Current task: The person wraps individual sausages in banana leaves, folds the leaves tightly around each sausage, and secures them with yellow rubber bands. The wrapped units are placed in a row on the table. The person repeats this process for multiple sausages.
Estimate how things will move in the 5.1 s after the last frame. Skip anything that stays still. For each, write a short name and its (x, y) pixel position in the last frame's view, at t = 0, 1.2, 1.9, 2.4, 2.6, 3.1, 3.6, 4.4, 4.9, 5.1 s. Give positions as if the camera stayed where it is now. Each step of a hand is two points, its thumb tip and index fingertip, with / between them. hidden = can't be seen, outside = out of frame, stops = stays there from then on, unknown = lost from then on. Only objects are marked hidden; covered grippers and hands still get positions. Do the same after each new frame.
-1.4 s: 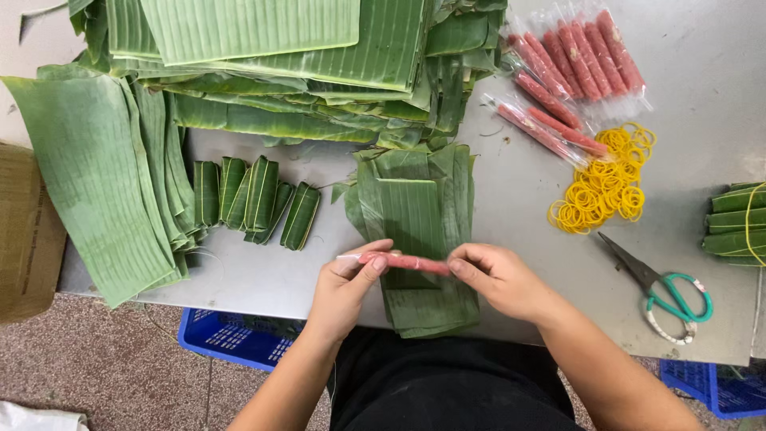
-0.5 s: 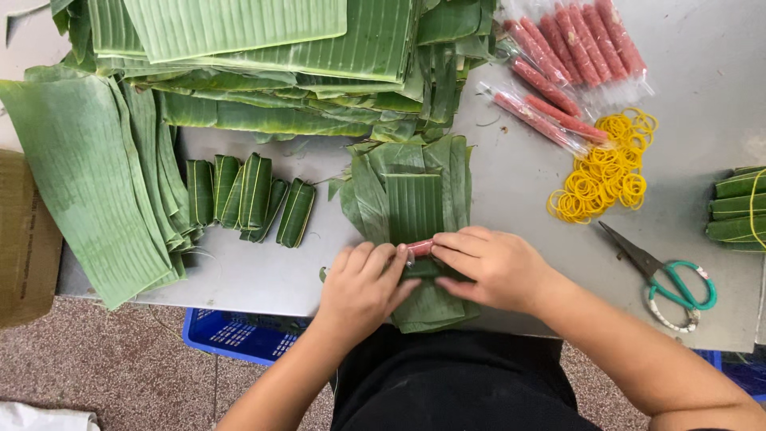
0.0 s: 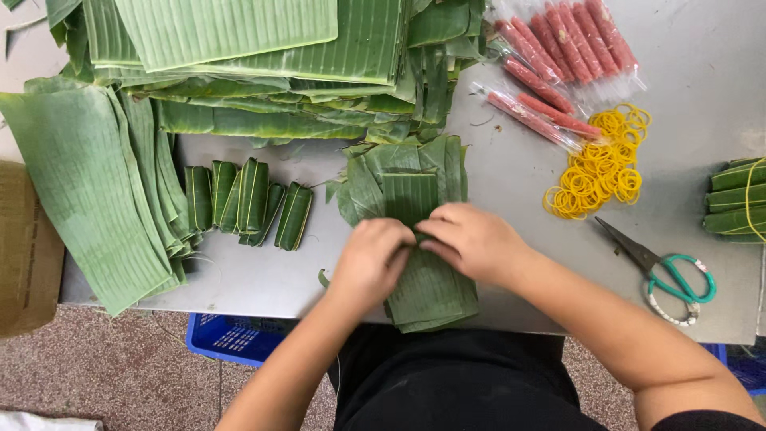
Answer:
small dark folded banana leaf: (410, 206) (402, 261) (412, 261) (416, 245) hidden hidden hidden hidden hidden hidden
banana leaf parcel wrapper: (448, 189) (448, 189) (410, 206) (409, 199) (405, 192) (393, 173) (388, 173) (426, 267) (439, 259) (442, 296)
left hand: (408, 254)/(412, 239) (409, 316)/(413, 297) (413, 286)/(408, 266) (404, 259)/(408, 245) (403, 236)/(397, 218) (390, 198)/(384, 174) (385, 205)/(371, 168) (431, 281)/(419, 228) (444, 303)/(432, 231) (442, 293)/(452, 246)
right hand: (426, 249)/(421, 228) (425, 292)/(409, 262) (430, 285)/(423, 258) (425, 258)/(416, 234) (419, 240)/(411, 218) (411, 203)/(400, 181) (407, 201)/(396, 175) (441, 309)/(424, 256) (456, 295)/(436, 252) (446, 319)/(435, 265)

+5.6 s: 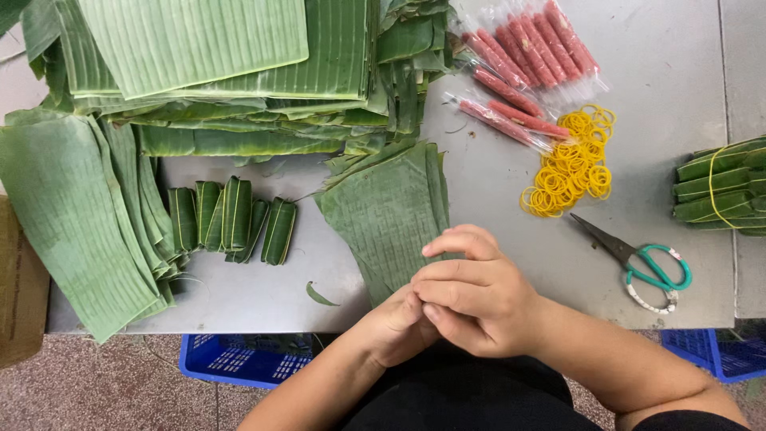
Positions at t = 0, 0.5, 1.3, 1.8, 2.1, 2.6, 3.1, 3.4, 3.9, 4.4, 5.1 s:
banana leaf parcel wrapper: (426, 288) (432, 283) (464, 289) (446, 291) (414, 271) (413, 267) (383, 273) (392, 306) (412, 316) (262, 246) (256, 236)
yellow rubber band: hidden hidden hidden hidden (436, 262) (405, 266) (384, 277) (433, 272) (437, 299) hidden hidden
large pale banana leaf: (197, 36) (197, 36) (197, 36) (197, 36) (197, 36) (197, 36) (197, 36) (197, 36) (197, 36) (197, 36) (203, 86)
left hand: (404, 300)/(468, 277) (434, 316)/(424, 237) (464, 324)/(457, 251) (454, 331)/(436, 241) (406, 312)/(430, 231) (411, 314)/(405, 229) (418, 295)/(352, 230) (427, 327)/(362, 281) (419, 386)/(419, 262) (273, 287)/(251, 232) (243, 223)/(268, 188)
right hand: (432, 303)/(423, 295) (449, 307)/(437, 274) (481, 244)/(459, 239) (520, 219)/(525, 214) (450, 260)/(442, 265) (431, 318)/(438, 314) (488, 290)/(449, 287) (425, 298)/(401, 250) (433, 276)/(400, 266) (315, 144)/(305, 127) (353, 161)/(346, 150)

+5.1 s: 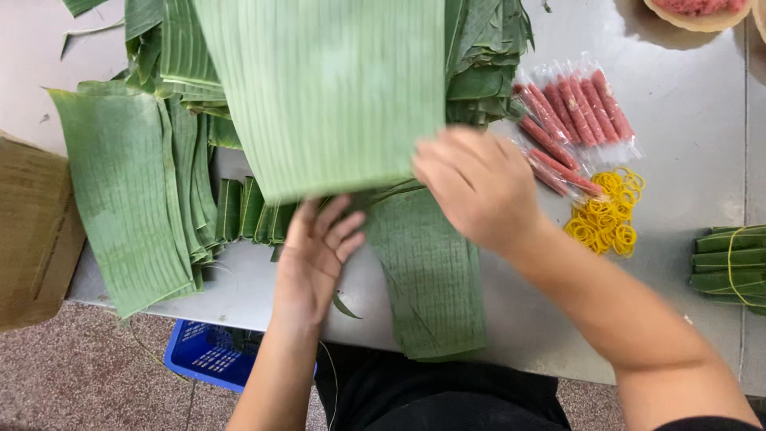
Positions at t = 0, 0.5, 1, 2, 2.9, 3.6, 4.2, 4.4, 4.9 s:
large pale banana leaf: (329, 84) (386, 126) (409, 128) (399, 167) (78, 218) (121, 206) stops
large banana leaf with glossy dark side: (189, 48) (189, 48) (189, 48) (189, 48) (189, 48) (285, 45) (317, 25) (389, 46) (353, 142)
left hand: (302, 215)/(321, 186) (363, 221)/(372, 204) (313, 193)/(334, 206) (354, 227)/(365, 215) (70, 245)/(35, 204) (262, 223)/(254, 207) (343, 226)/(351, 209) (341, 221)/(367, 191) (246, 237)/(282, 196)
right hand: (424, 170)/(425, 160) (499, 209)/(461, 202) (499, 213)/(489, 230) (461, 263)/(440, 257) (368, 215)/(378, 202) (337, 112)/(353, 74) outside/(403, 26) (516, 39)/(485, 31) (439, 251)/(436, 241)

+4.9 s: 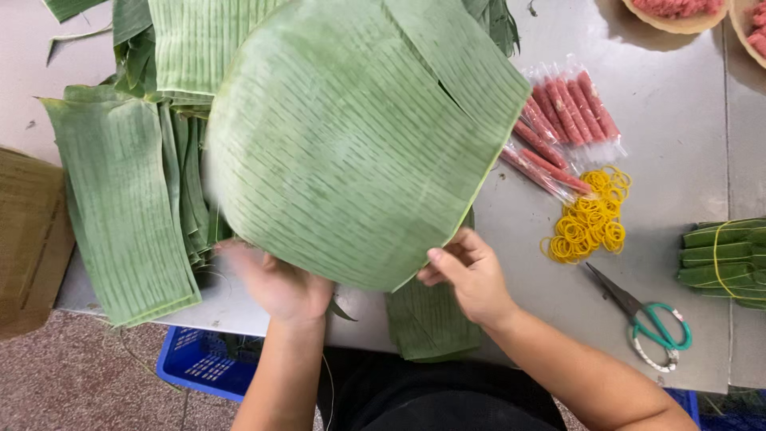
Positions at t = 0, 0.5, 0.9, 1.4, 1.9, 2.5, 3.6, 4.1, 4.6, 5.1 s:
large banana leaf with glossy dark side: (359, 144) (367, 157) (387, 150) (395, 135) (382, 154) (549, 95) (564, 174) (515, 196) (372, 231) (373, 243)
left hand: (250, 236)/(285, 196) (247, 199)/(267, 179) (161, 220)/(175, 226) (236, 310)/(221, 276) (327, 199)/(339, 187) (158, 204)/(186, 174) (59, 227)/(75, 191) (191, 209)/(162, 201) (348, 231)/(373, 199) (375, 252)/(390, 252)
right hand: (439, 253)/(436, 244) (439, 232)/(426, 238) (470, 211)/(465, 194) (452, 219)/(444, 208) (452, 240)/(435, 220) (574, 201)/(556, 227) (540, 237)/(530, 269) (485, 267)/(457, 281) (419, 285)/(426, 306) (434, 287)/(446, 287)

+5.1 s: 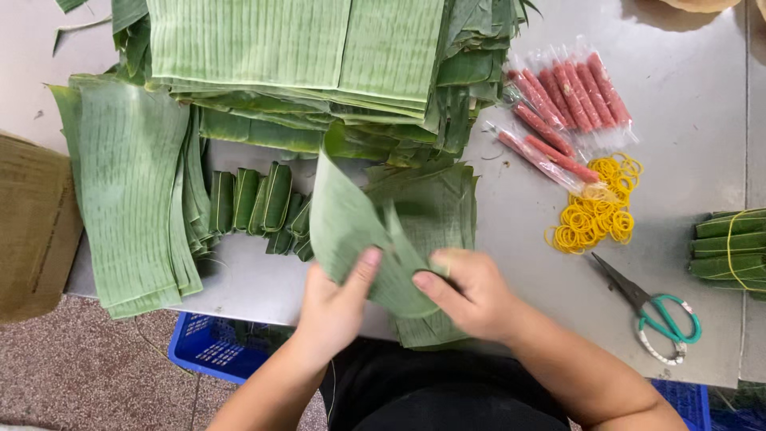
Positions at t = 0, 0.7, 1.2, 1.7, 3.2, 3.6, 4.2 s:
large banana leaf with glossy dark side: (359, 239) (86, 343) (223, 214) hidden hidden hidden hidden
large pale split banana leaf: (287, 42) (287, 42) (270, 19) (266, 43) (310, 38) stops
narrow banana leaf strip: hidden hidden hidden (549, 141) (216, 231) (360, 327) (385, 213)
left hand: (364, 248)/(381, 248) (22, 343)/(45, 301) (216, 217)/(249, 188) (338, 31)/(331, 1) (206, 209)/(222, 204) (311, 355)/(322, 339) (395, 255)/(400, 244)
right hand: (427, 282)/(440, 283) (358, 169)/(357, 152) (411, 58)/(421, 61) (422, 192)/(432, 183) (518, 309)/(516, 315) (552, 214)/(527, 222) (423, 273)/(406, 257)

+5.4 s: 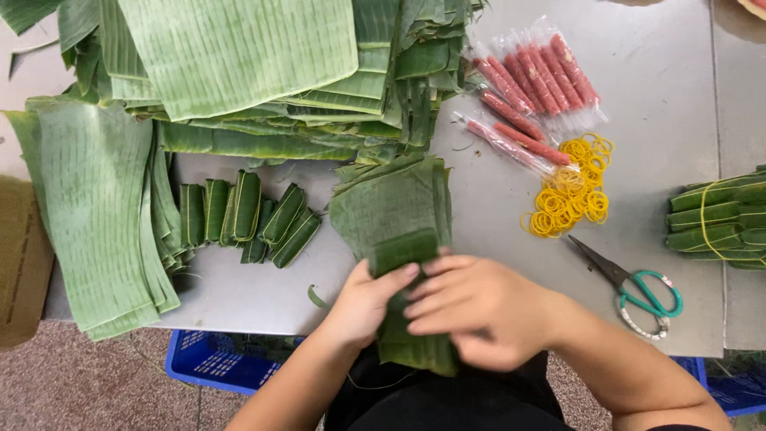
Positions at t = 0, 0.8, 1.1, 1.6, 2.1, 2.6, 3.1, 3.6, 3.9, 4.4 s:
narrow banana leaf strip: (407, 287) (409, 230) (417, 229) (418, 232) (412, 233) (409, 232) (397, 226) stops
pink sausage in clear plastic: (531, 144) (531, 144) (531, 144) (531, 144) (525, 138) (524, 150) (408, 246) (400, 253) (406, 264) (399, 269)
left hand: (413, 267)/(431, 249) (353, 358)/(329, 361) (272, 378)/(252, 374) (435, 304)/(433, 281) (430, 297)/(429, 283) (429, 293)/(428, 280) (417, 253)/(422, 251) (392, 254)/(397, 240) (372, 261)/(387, 259) (375, 272)/(365, 288)
right hand: (457, 336)/(417, 331) (420, 284)/(401, 266) (421, 302)/(400, 275) (486, 203)/(487, 189) (527, 156)/(540, 139) (521, 165)/(537, 137) (416, 264)/(410, 218) (430, 268)/(414, 258) (430, 279)/(427, 275) (423, 270)/(437, 274)

